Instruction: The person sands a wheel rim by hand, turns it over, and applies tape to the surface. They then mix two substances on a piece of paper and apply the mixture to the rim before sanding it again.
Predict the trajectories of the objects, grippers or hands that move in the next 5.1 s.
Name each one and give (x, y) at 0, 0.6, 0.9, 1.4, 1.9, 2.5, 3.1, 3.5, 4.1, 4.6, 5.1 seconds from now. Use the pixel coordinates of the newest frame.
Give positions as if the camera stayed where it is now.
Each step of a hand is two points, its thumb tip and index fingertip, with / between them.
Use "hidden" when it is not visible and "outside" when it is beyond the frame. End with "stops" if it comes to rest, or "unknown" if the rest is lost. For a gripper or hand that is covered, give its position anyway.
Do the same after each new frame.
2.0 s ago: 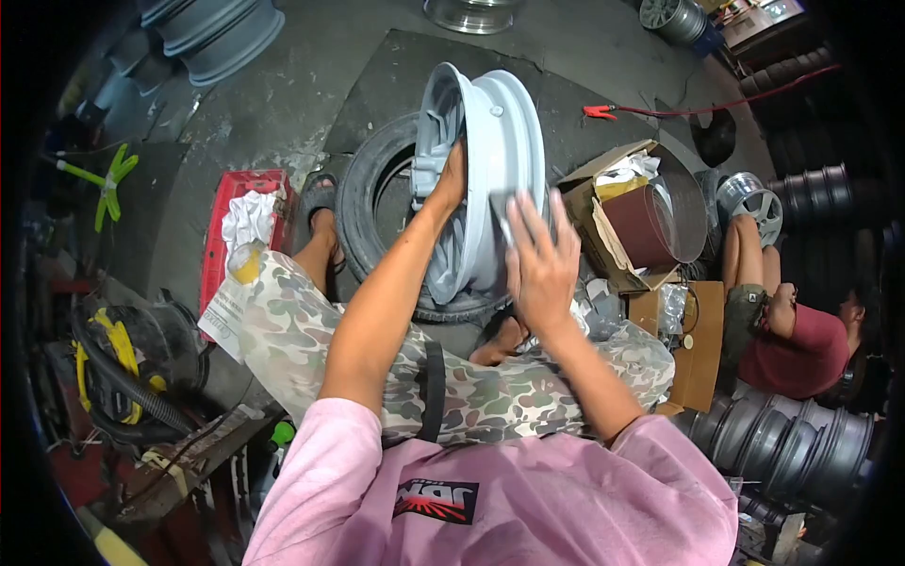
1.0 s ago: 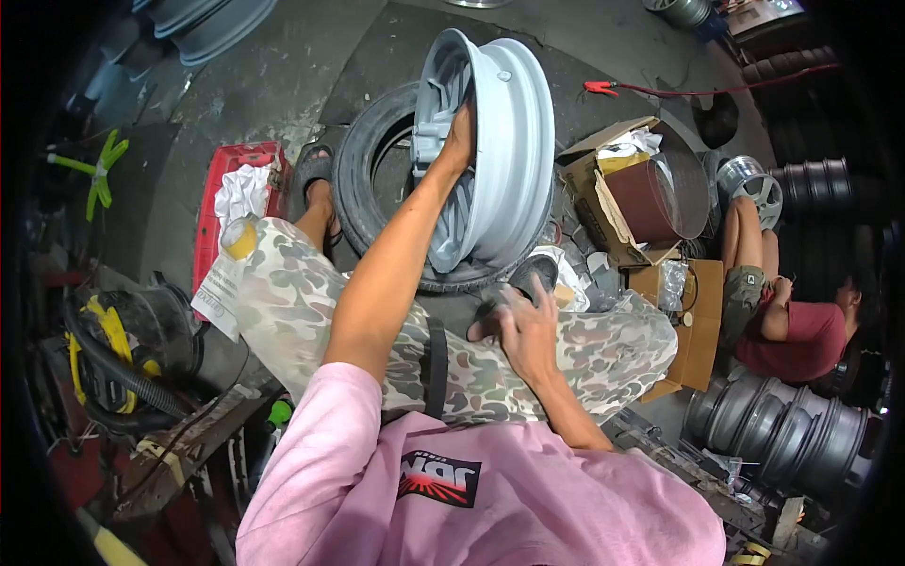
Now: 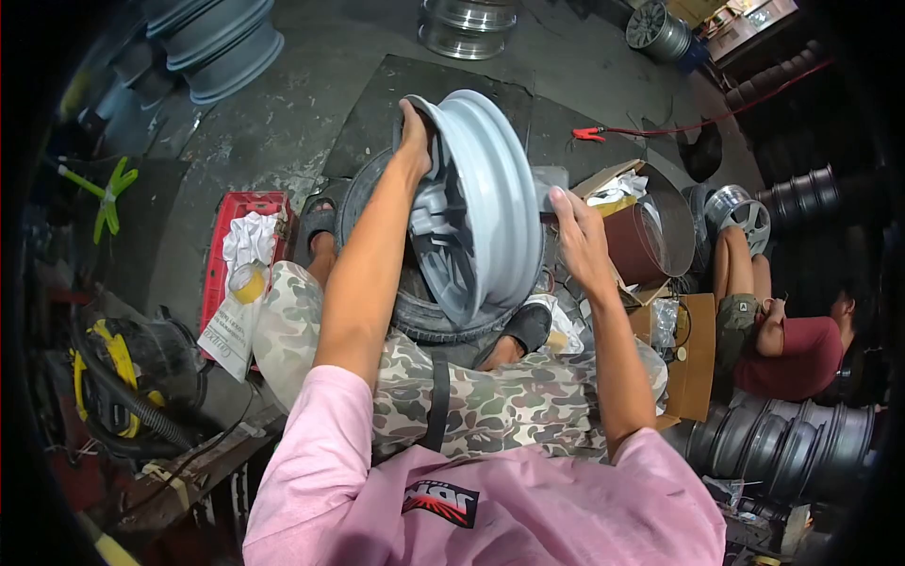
small gray sandpaper piece: (549, 190) (462, 97) (534, 189) (572, 278) (561, 266) (565, 279) (546, 204) (558, 237) (534, 131) (578, 276) (526, 200)
left hand: (404, 97)/(450, 106) (418, 111)/(455, 114) (419, 110)/(461, 130) (420, 111)/(446, 117) (421, 111)/(450, 116) (425, 113)/(451, 119) (424, 113)/(450, 117) (422, 116)/(452, 122) (428, 117)/(457, 121) (424, 112)/(446, 126) (447, 129)/(461, 131)
right hand: (554, 194)/(552, 207) (462, 96)/(485, 101) (529, 211)/(533, 181) (580, 283)/(573, 276) (540, 254)/(560, 259) (539, 259)/(558, 270) (530, 211)/(550, 212) (533, 236)/(543, 231) (512, 146)/(517, 142) (569, 283)/(574, 273) (488, 203)/(496, 174)

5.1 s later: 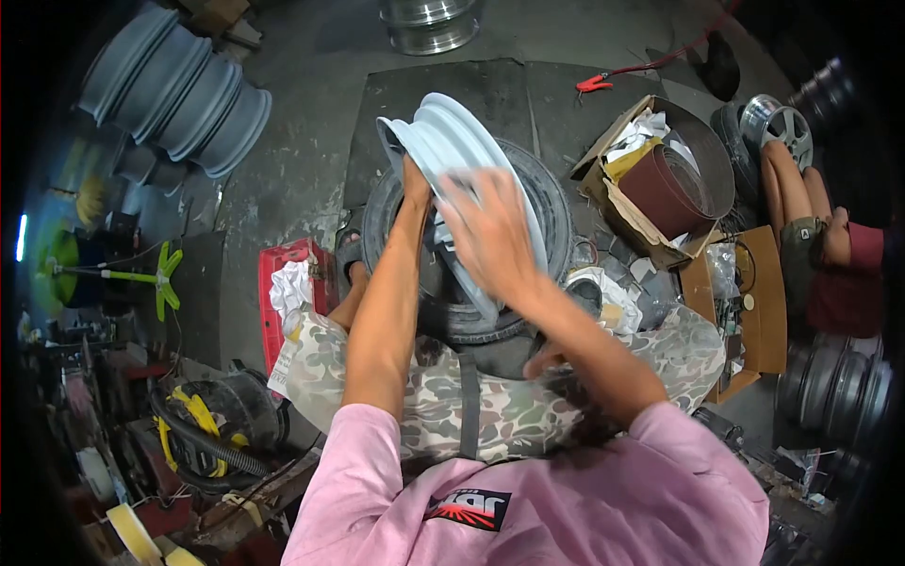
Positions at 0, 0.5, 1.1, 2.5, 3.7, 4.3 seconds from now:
light gray wheel rim: (462, 195) (468, 214) (462, 204) (475, 219) (482, 201) (464, 222)
small gray sandpaper piece: (504, 188) (386, 127) hidden hidden hidden hidden
left hand: (419, 137)/(438, 131) (428, 133)/(436, 123) (417, 133)/(428, 124) (431, 136)/(440, 125) (417, 130)/(436, 141) (462, 181)/(451, 193)
right hand: (447, 212)/(447, 179) (395, 142)/(402, 135) (516, 325)/(515, 299) (422, 133)/(404, 120) (547, 325)/(525, 293) (452, 129)/(443, 104)

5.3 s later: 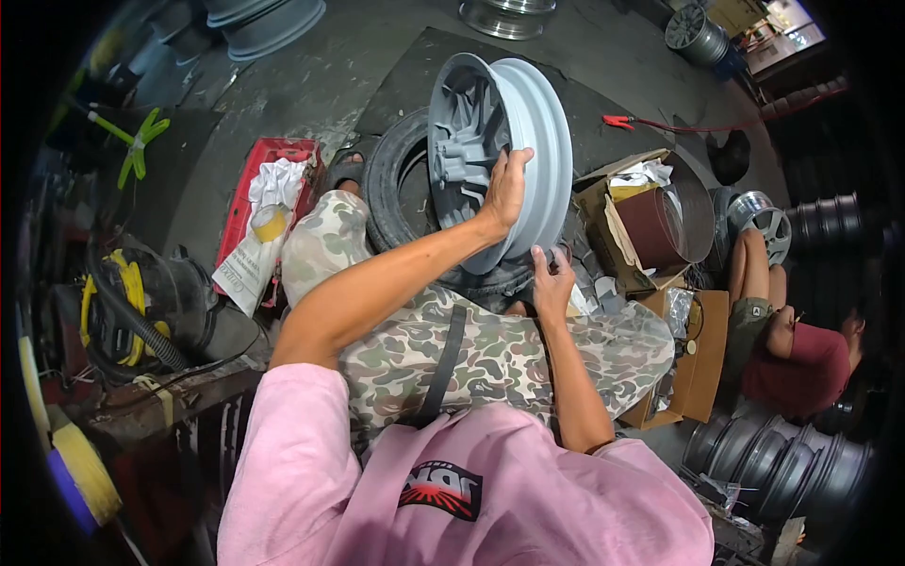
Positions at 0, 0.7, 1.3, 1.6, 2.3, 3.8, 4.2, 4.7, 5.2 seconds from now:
small gray sandpaper piece: (553, 260) hidden hidden hidden (482, 300) (557, 144) (565, 161) (535, 86) (551, 126)
left hand: (522, 147)/(529, 152) (460, 47)/(490, 72) (425, 42)/(465, 85) (434, 46)/(467, 91) (496, 101)/(472, 103) (545, 146)/(530, 148) (544, 147)/(532, 151) (505, 150)/(496, 158) (505, 152)/(500, 164)
right hand: (537, 250)/(544, 250) (516, 223)/(522, 193) (462, 61)/(472, 72) (483, 218)/(485, 185) (484, 303)/(484, 284) (592, 158)/(585, 152) (586, 173)/(557, 155) (521, 98)/(526, 82) (536, 143)/(537, 117)

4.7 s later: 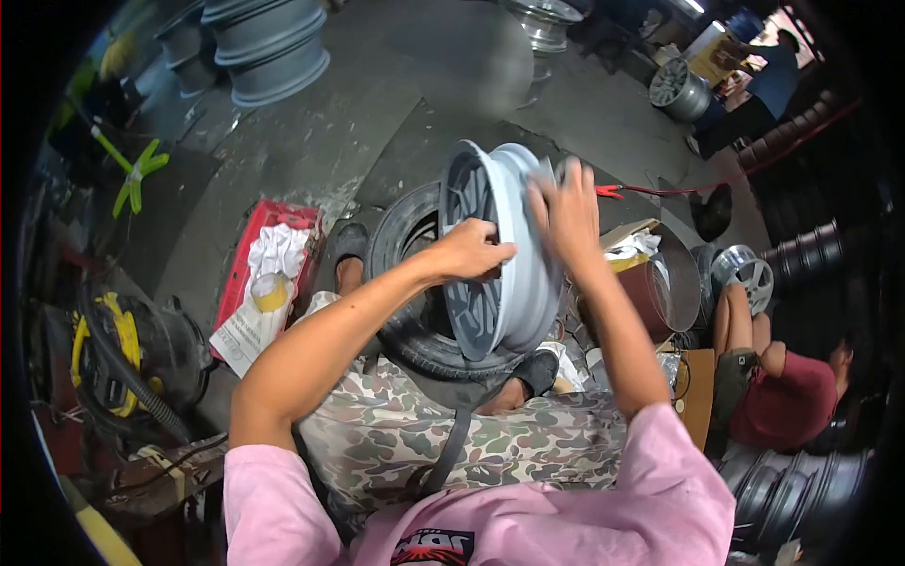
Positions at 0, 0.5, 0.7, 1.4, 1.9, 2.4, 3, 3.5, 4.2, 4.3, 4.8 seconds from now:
light gray wheel rim: (502, 248) (502, 249) (505, 249) (506, 250) (493, 258) (490, 261) (507, 255) (510, 262) (500, 267) (500, 267) (502, 260)
small gray sandpaper piece: (543, 181) (559, 226) (546, 266) hidden hidden (503, 147) (544, 373) (568, 298) (525, 165) hidden hidden
left hand: (513, 249)/(503, 253) (514, 251)/(507, 261) (513, 242)/(513, 255) (495, 208)/(510, 253) (498, 199)/(505, 247) (512, 250)/(495, 268) (504, 310)/(486, 307) (515, 217)/(502, 238) (519, 210)/(502, 229) (521, 211)/(502, 231) (512, 195)/(513, 223)
right hand: (529, 194)/(535, 176) (543, 243)/(546, 217) (541, 288)/(540, 258) (535, 256)/(523, 227) (528, 314)/(519, 290) (498, 147)/(505, 147) (552, 366)/(548, 359) (568, 294)/(564, 305) (522, 160)/(533, 160) (536, 215)/(544, 197) (546, 359)/(553, 332)

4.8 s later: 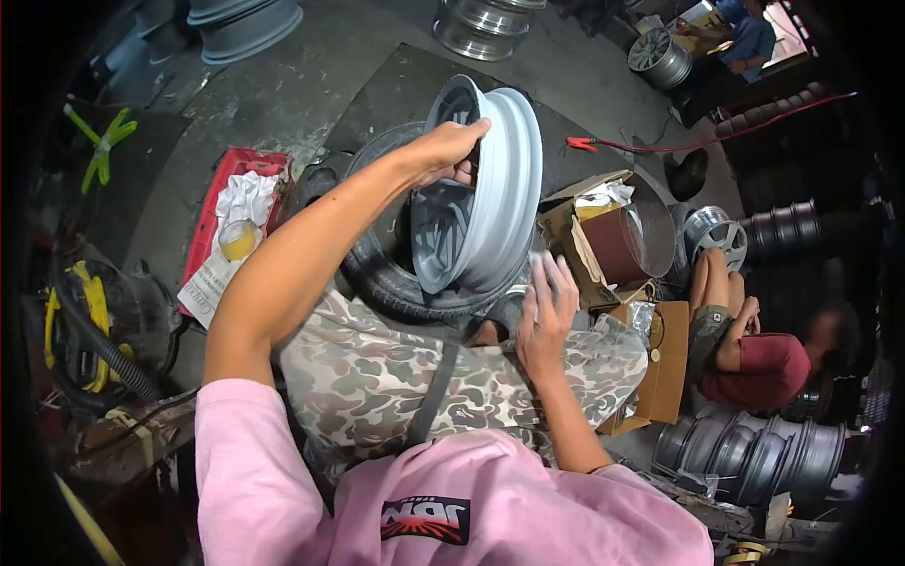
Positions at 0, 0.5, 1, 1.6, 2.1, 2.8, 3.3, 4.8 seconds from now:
light gray wheel rim: (479, 187) (469, 191) (472, 190) (479, 197) (494, 210) (523, 234) (478, 189) (483, 178)
small gray sandpaper piece: hidden hidden hidden (466, 312) (483, 324) (571, 342) (510, 252) (588, 200)
left hand: (490, 122)/(490, 151) (478, 107)/(484, 151) (483, 104)/(480, 146) (475, 96)/(466, 114) (529, 171)/(533, 130) (537, 236)/(525, 218) (478, 131)/(465, 130) (477, 108)/(524, 131)
right hand: (525, 288)/(532, 260) (500, 154)/(504, 134) (525, 270)/(523, 240) (472, 319)/(476, 311) (493, 337)/(493, 346) (569, 344)/(563, 330) (523, 271)/(511, 244) (601, 211)/(591, 204)

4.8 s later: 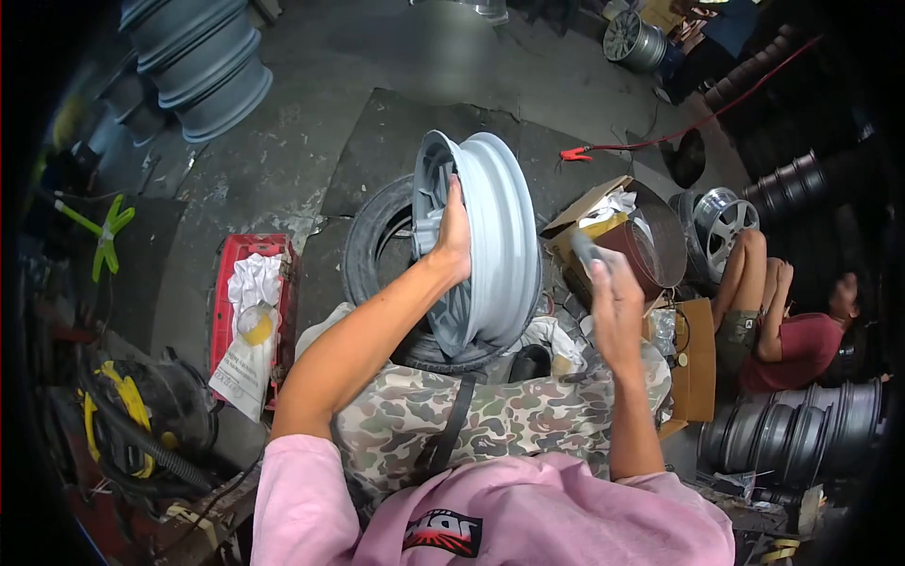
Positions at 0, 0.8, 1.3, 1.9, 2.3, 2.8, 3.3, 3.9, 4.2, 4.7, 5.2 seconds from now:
light gray wheel rim: (478, 243) (506, 243) (502, 242) (478, 234) (475, 238) (467, 237) (482, 238) (489, 243) (479, 235) (458, 225) (445, 229)
small gray sandpaper piece: (585, 253) (613, 223) (616, 238) (550, 231) (563, 223) (570, 198) (522, 236) (527, 263) (491, 140) (517, 186) (474, 121)
left hand: (457, 172)/(511, 182) (413, 205)/(403, 211) (414, 207)/(397, 216) (482, 202)/(474, 191) (481, 159)/(457, 163) (456, 180)/(451, 200) (470, 193)/(462, 217) (494, 185)/(489, 195) (496, 186)/(484, 197) (490, 191)/(485, 203) (452, 163)/(467, 190)
right hand: (599, 265)/(589, 254) (605, 221)/(608, 230) (603, 234)/(607, 240) (553, 230)/(552, 233) (569, 227)/(560, 226) (578, 204)/(569, 211) (527, 227)/(505, 244) (532, 266)/(533, 237) (494, 144)/(502, 150) (519, 196)/(511, 173) (466, 130)/(474, 126)

